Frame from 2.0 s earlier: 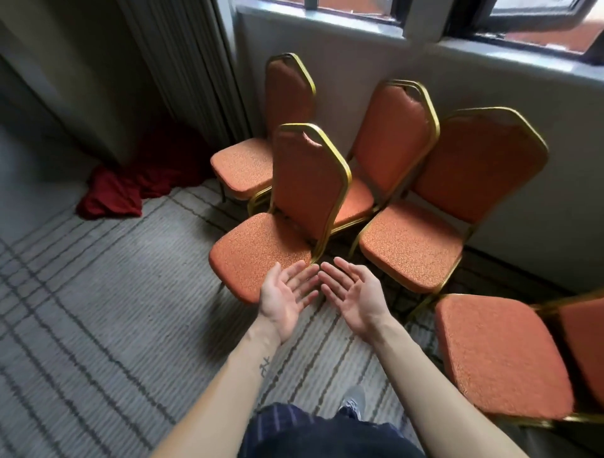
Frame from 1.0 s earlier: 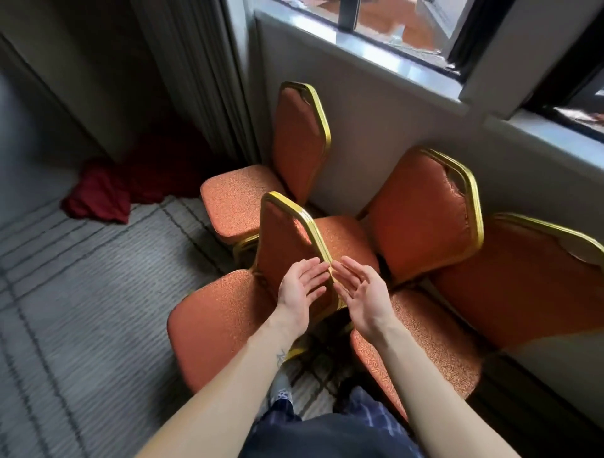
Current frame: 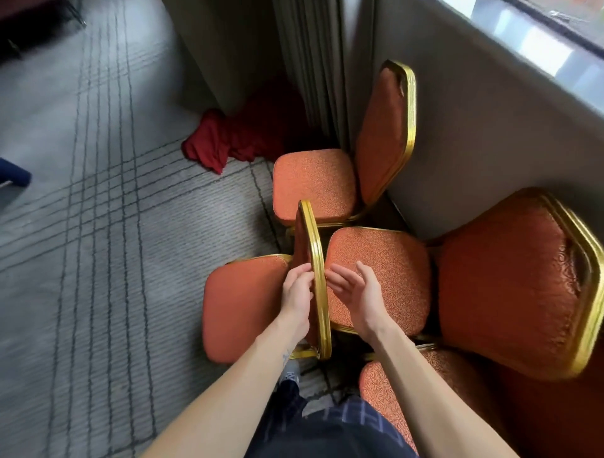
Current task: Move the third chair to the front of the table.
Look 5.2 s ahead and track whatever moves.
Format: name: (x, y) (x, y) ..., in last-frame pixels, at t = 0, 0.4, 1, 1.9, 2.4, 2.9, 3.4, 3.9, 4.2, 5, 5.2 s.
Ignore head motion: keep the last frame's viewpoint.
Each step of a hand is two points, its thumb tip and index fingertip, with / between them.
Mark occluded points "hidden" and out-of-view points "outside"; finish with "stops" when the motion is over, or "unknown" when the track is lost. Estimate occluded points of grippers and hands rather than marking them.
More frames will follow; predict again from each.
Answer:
orange padded chair with gold frame: (278, 288) (242, 294) (206, 298) (166, 300) (151, 302) (138, 300) (123, 273) (114, 308) (99, 301) outside outside
left hand: (309, 276)/(314, 266) (250, 289)/(239, 270) (114, 308)/(79, 289) (31, 300)/(18, 321) (9, 305)/outside outside outside outside outside outside outside
right hand: (355, 267)/(330, 269) (281, 261)/(258, 269) (104, 267)/(105, 275) (37, 273)/(8, 270) (19, 282)/outside (12, 273)/(10, 265) (4, 233)/(10, 222) outside outside outside outside

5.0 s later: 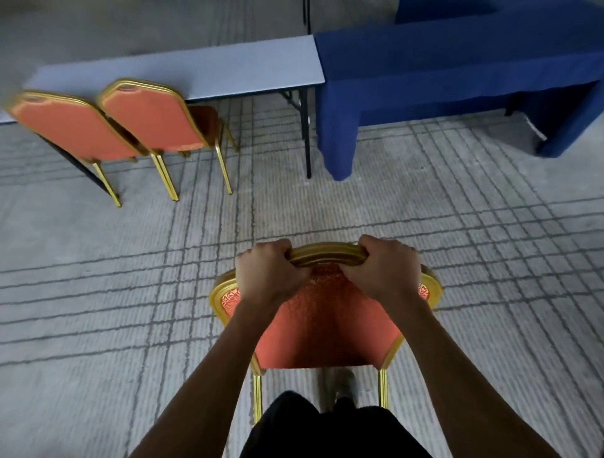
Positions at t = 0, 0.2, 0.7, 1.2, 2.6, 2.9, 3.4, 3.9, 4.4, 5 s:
orange padded chair with gold frame: (324, 316) (316, 265) (264, 169) (248, 106) (231, 51) (235, 66) (238, 86) (232, 76) (236, 84) (235, 71)
left hand: (310, 260)/(283, 268) (297, 213)/(275, 224) (244, 132)/(230, 139) (236, 79)/(222, 81) (227, 45)/(220, 48) (231, 65)/(231, 66) (233, 96)/(232, 95) (219, 84)/(223, 88) (221, 83)/(228, 89) (223, 69)/(226, 73)
right hand: (338, 257)/(364, 261) (325, 212)/(350, 212) (266, 127)/(285, 128) (256, 79)/(270, 80) (236, 47)/(244, 46) (236, 65)/(240, 64) (241, 94)/(240, 93) (236, 77)/(230, 93) (252, 85)/(250, 96) (251, 71)/(251, 78)

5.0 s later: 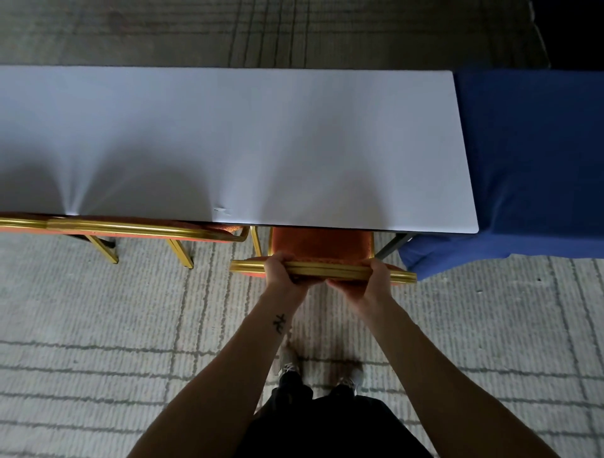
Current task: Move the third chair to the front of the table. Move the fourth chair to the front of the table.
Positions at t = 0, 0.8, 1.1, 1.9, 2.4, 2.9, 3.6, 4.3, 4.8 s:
orange padded chair with gold frame: (323, 260) (322, 275) (323, 259) (324, 246) (320, 242) (334, 238) stops
left hand: (298, 258)/(302, 255) (299, 286)/(304, 280) (300, 258)/(311, 252) (304, 228)/(310, 224) (291, 239)/(305, 242) (231, 383)/(248, 356) outside outside unknown
right hand: (357, 262)/(350, 259) (355, 289)/(353, 282) (355, 259)/(349, 253) (354, 229)/(348, 224) (356, 227)/(341, 234) (272, 308)/(258, 321) outside outside unknown

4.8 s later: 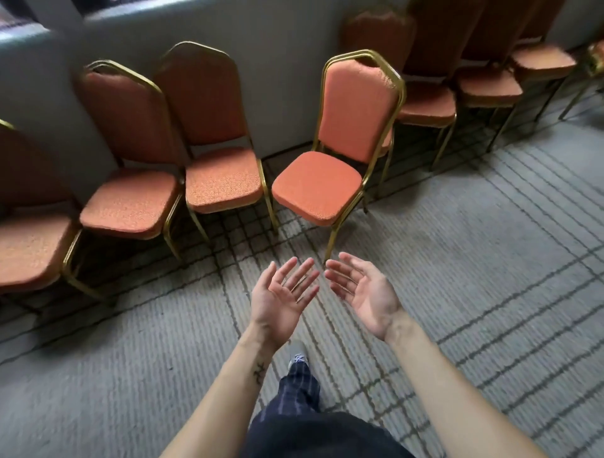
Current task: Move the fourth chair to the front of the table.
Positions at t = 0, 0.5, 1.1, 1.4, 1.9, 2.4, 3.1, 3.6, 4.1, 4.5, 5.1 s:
orange padded chair with gold frame: (338, 151) (338, 151) (338, 151) (338, 151) (338, 151) (337, 149) (323, 156) (344, 171) (371, 184) (373, 194) (374, 220)
left hand: (278, 263)/(298, 261) (328, 153)/(344, 157) (396, 75)/(402, 81) (393, 58)/(400, 59) (384, 44)/(380, 47) (384, 45)/(372, 57) (380, 53)/(387, 57) (408, 67)/(416, 68) (443, 76)/(459, 74) (456, 79)/(477, 75) (441, 123)/(452, 126)
right hand: (351, 260)/(337, 258) (388, 150)/(376, 151) (433, 68)/(423, 69) (424, 43)/(415, 45) (390, 27)/(383, 30) (374, 38)/(368, 41) (373, 51)/(362, 52) (396, 62)/(389, 62) (422, 80)/(420, 76) (432, 82)/(430, 76) (414, 131)/(410, 125)

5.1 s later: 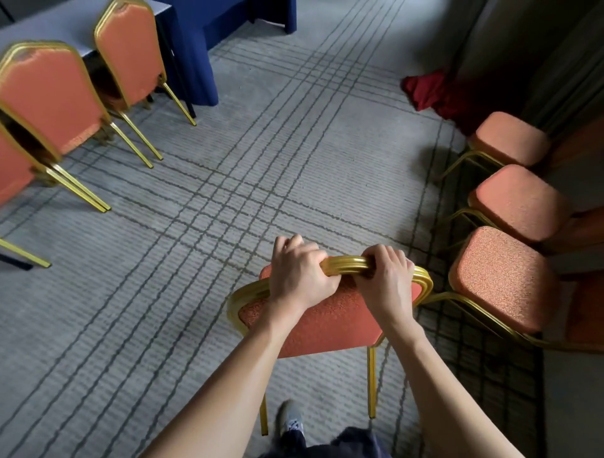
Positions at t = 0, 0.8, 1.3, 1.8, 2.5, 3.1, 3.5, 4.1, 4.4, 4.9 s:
orange padded chair with gold frame: (330, 316) (318, 243) (300, 175) (275, 98) (272, 32) outside outside outside outside outside
left hand: (335, 266)/(320, 273) (302, 161)/(292, 164) (282, 100)/(269, 100) (254, 35)/(242, 33) outside outside outside outside outside outside
right hand: (357, 270)/(365, 260) (328, 157)/(348, 163) (302, 94)/(320, 94) (275, 25)/(290, 29) outside outside outside outside outside outside

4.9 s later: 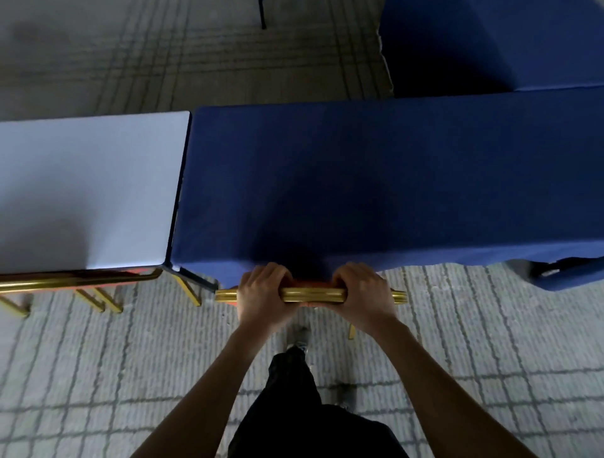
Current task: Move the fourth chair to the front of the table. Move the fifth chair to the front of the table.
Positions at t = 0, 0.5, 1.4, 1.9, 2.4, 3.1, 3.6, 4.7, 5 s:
orange padded chair with gold frame: (313, 293) (318, 345) (322, 356) (315, 328) (309, 287) (307, 277) stops
left hand: (300, 293)/(288, 287) (305, 378)/(292, 354) (272, 361)/(293, 365) (273, 347)/(280, 340) (272, 284)/(279, 281) (272, 266)/(280, 267) (269, 278)/(283, 284) outside outside
right hand: (314, 299)/(337, 287) (320, 388)/(324, 351) (362, 365)/(343, 385) (345, 350)/(338, 338) (338, 286)/(333, 279) (336, 267)/(332, 264) (316, 280)/(306, 285) outside outside

